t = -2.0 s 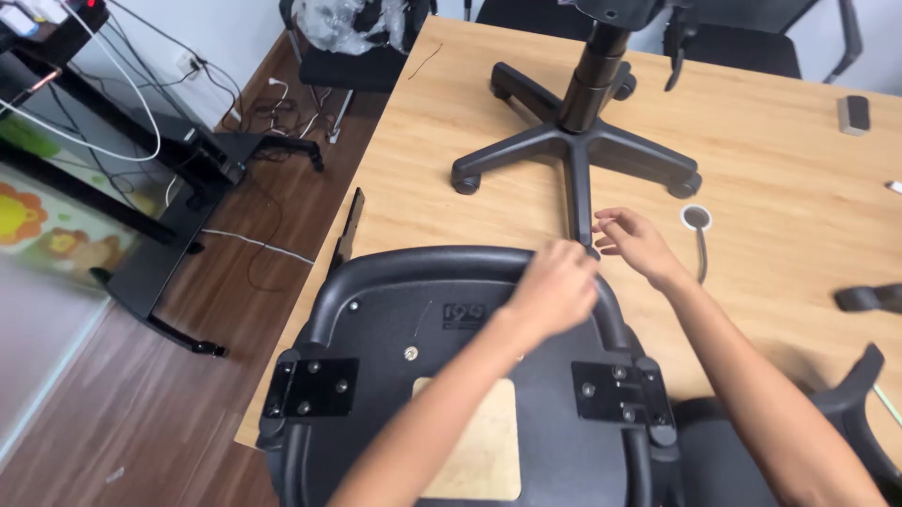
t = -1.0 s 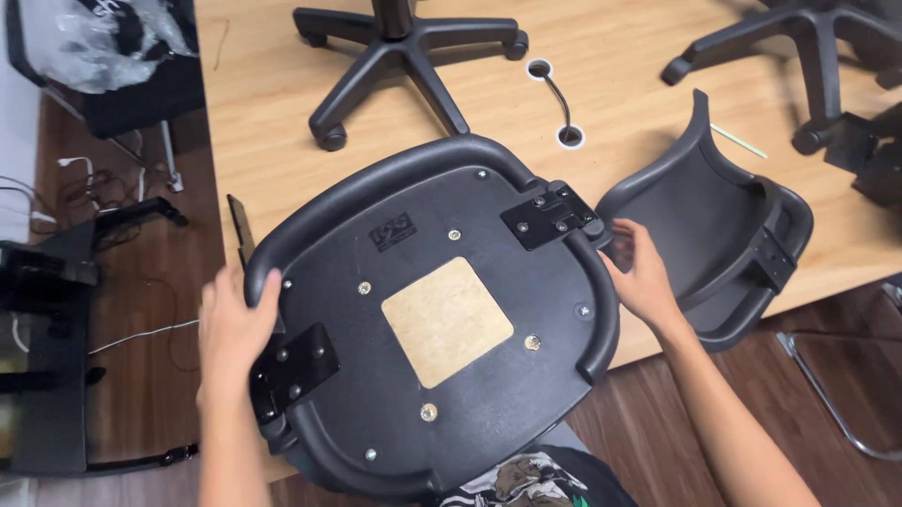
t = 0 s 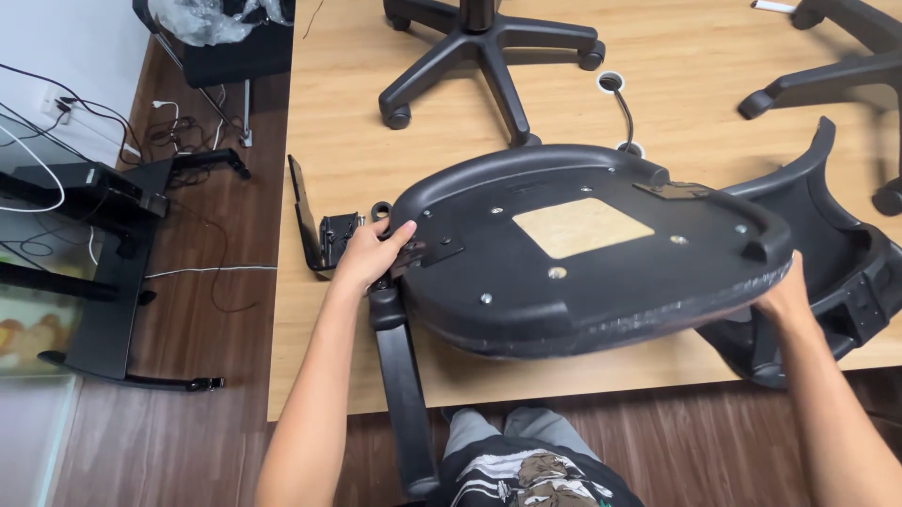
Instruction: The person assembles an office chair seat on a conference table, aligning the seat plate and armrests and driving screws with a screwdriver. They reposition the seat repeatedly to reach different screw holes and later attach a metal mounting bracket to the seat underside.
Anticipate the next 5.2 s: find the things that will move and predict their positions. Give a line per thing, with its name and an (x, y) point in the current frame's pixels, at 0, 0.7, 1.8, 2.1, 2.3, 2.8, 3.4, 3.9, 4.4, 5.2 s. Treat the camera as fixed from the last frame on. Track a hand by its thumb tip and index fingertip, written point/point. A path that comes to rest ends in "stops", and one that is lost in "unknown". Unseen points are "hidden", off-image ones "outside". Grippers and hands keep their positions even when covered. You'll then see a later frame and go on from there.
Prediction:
black chair seat with armrests: (585, 246) (567, 217) (568, 216) (572, 215) (570, 217) (557, 211) (558, 214) (584, 239) (590, 279) (588, 288)
orange and blue screwdriver: hidden (547, 284) (552, 287) (561, 297) (589, 304) (773, 136) (715, 162) (765, 189) (789, 244) (775, 258)
left hand: (411, 225)/(412, 224) (404, 230)/(415, 240) (407, 228)/(413, 236) (403, 225)/(413, 236) (396, 225)/(404, 233) (392, 229)/(407, 251) (391, 251)/(401, 257) (396, 272)/(403, 262) (403, 310)/(402, 281) (425, 305)/(402, 285)
right hand: (726, 264)/(735, 249) (700, 195)/(720, 214) (553, 304)/(570, 294) (563, 316)/(570, 306) (588, 320)/(585, 310) (749, 133)/(747, 152) (692, 174)/(690, 174) (742, 194)/(740, 196) (770, 236)/(760, 237) (762, 250)/(757, 254)

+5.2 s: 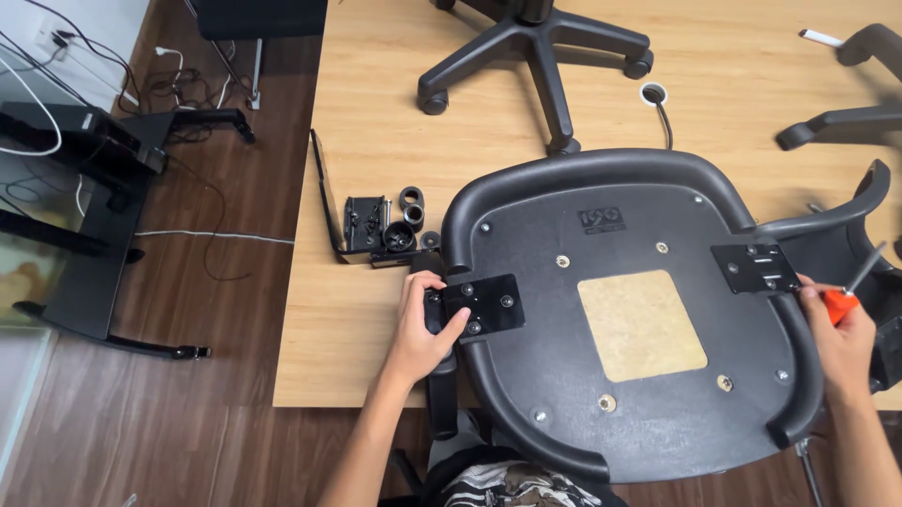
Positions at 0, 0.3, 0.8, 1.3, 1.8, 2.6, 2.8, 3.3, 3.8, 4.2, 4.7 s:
black chair seat with armrests: (631, 310) (636, 318) (637, 320) (645, 319) (645, 322) (646, 324) stops
orange and blue screwdriver: (839, 303) (842, 263) (621, 252) (594, 226) (525, 202) (514, 200) (514, 197) (502, 205) (497, 207) (501, 203) (507, 202)
left hand: (465, 311)/(441, 288) (467, 316)/(444, 282) (452, 250)/(439, 240) (495, 209)/(478, 195) stops
right hand: (814, 290)/(806, 293) (811, 254)/(809, 262) (626, 287)/(617, 242) (634, 230)/(640, 206) (532, 192)/(551, 149) (505, 183)/(529, 155) (499, 170)/(539, 160) (475, 163)/(519, 176) (475, 181)/(509, 175) (500, 188)/(508, 169) (485, 167)/(531, 164)

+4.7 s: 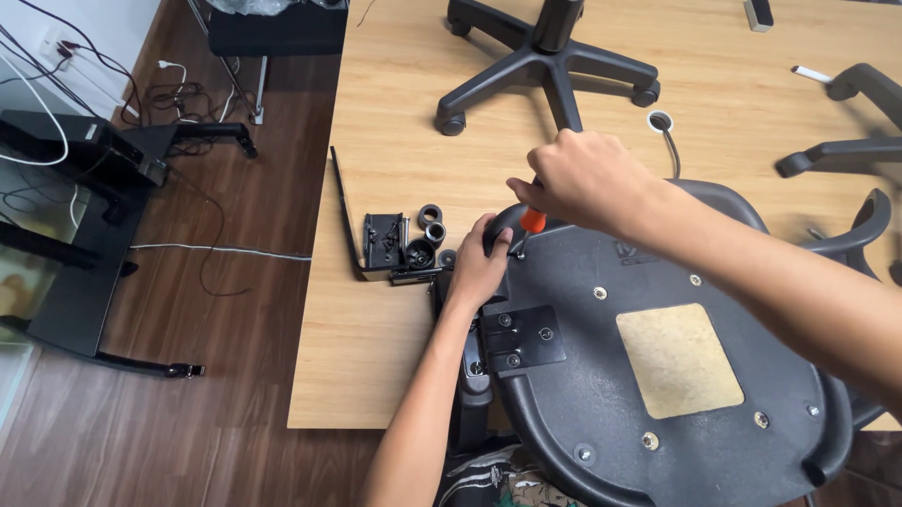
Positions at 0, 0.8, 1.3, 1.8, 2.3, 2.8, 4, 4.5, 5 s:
black chair seat with armrests: (665, 346) (663, 342) (662, 342) (668, 332) (669, 333) (672, 332) stops
orange and blue screwdriver: (533, 221) (523, 224) (568, 245) (583, 288) (581, 287) (584, 283) (563, 300) (569, 300) (575, 292)
left hand: (507, 229)/(493, 214) (506, 228)/(493, 214) (513, 250)/(483, 212) (525, 305)/(485, 218) (525, 305)/(486, 220) (526, 304)/(485, 219) (531, 301)/(492, 220) stops
right hand: (513, 186)/(558, 185) (512, 209)/(523, 192) (580, 226)/(585, 202) (585, 271)/(611, 249) (579, 259)/(615, 250) (579, 256)/(618, 246) (540, 286)/(561, 264) (599, 303)/(566, 299) (553, 262)/(588, 257)

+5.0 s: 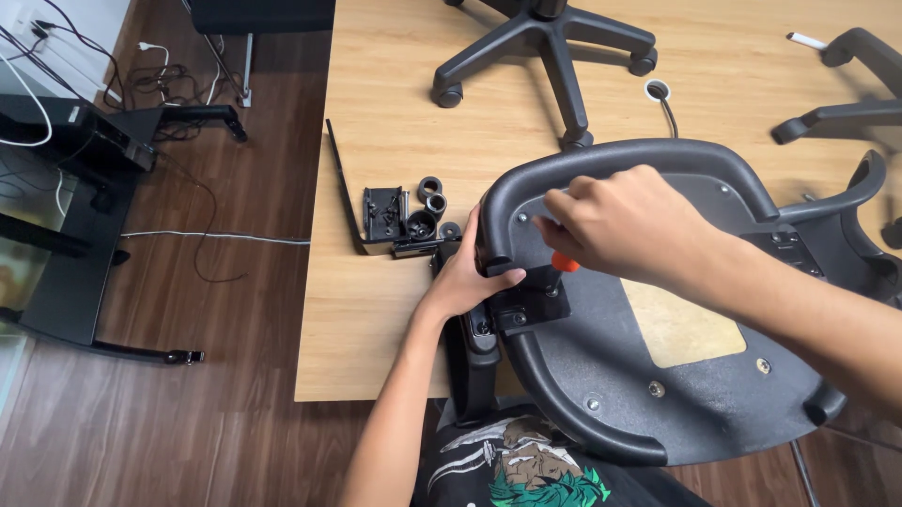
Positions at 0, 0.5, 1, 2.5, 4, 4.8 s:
black chair seat with armrests: (668, 300) (666, 304) (665, 302) (664, 298) (646, 323) (667, 313)
orange and blue screwdriver: (565, 261) (559, 268) (564, 258) (569, 264) (813, 244) (866, 233)
left hand: (524, 275)/(481, 196) (521, 277)/(481, 199) (518, 279)/(483, 199) (516, 278)/(476, 202) (504, 238)/(495, 246) (554, 241)/(517, 222)
right hand: (543, 231)/(578, 225) (599, 270)/(546, 257) (534, 232)/(589, 206) (564, 259)/(576, 229) (806, 253)/(799, 276) (825, 246)/(831, 247)

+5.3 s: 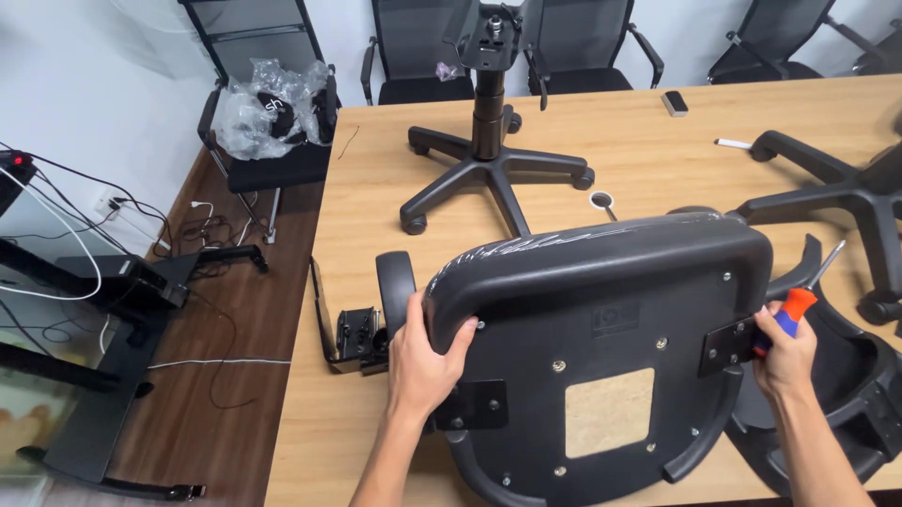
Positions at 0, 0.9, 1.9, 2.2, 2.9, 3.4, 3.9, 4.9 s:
black chair seat with armrests: (595, 359) (591, 359) (572, 431) (574, 441) (585, 468) (588, 446) (586, 441) (584, 439)
orange and blue screwdriver: (798, 301) (785, 302) (749, 353) (758, 390) outside outside outside outside
left hand: (473, 318)/(439, 285) (470, 364)/(429, 322) (461, 450)/(426, 415) (462, 455)/(425, 412) (470, 463)/(413, 410) (468, 454)/(399, 429) (469, 465)/(409, 414) (480, 460)/(425, 415)
right hand: (758, 311)/(768, 312) (746, 306)/(752, 309) (717, 354)/(723, 361) (720, 390)/(729, 388) outside outside outside outside

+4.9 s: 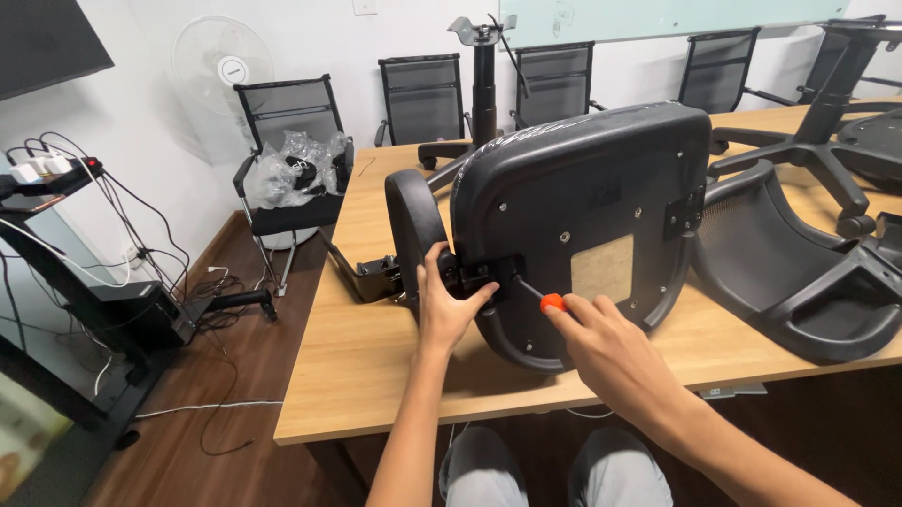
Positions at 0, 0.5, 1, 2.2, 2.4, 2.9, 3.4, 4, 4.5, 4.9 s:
orange and blue screwdriver: (551, 304) (551, 303) (540, 301) (542, 296) (540, 295) (533, 289) (538, 292) (539, 298) stops
right hand: (577, 340)/(553, 303) (554, 315)/(581, 317) (569, 340)/(552, 313) (553, 308)/(573, 307) (551, 313)/(565, 310) (532, 324)/(537, 278) (550, 318)/(558, 297) (544, 313)/(569, 305) (541, 343)/(537, 310) (550, 322)/(561, 302)

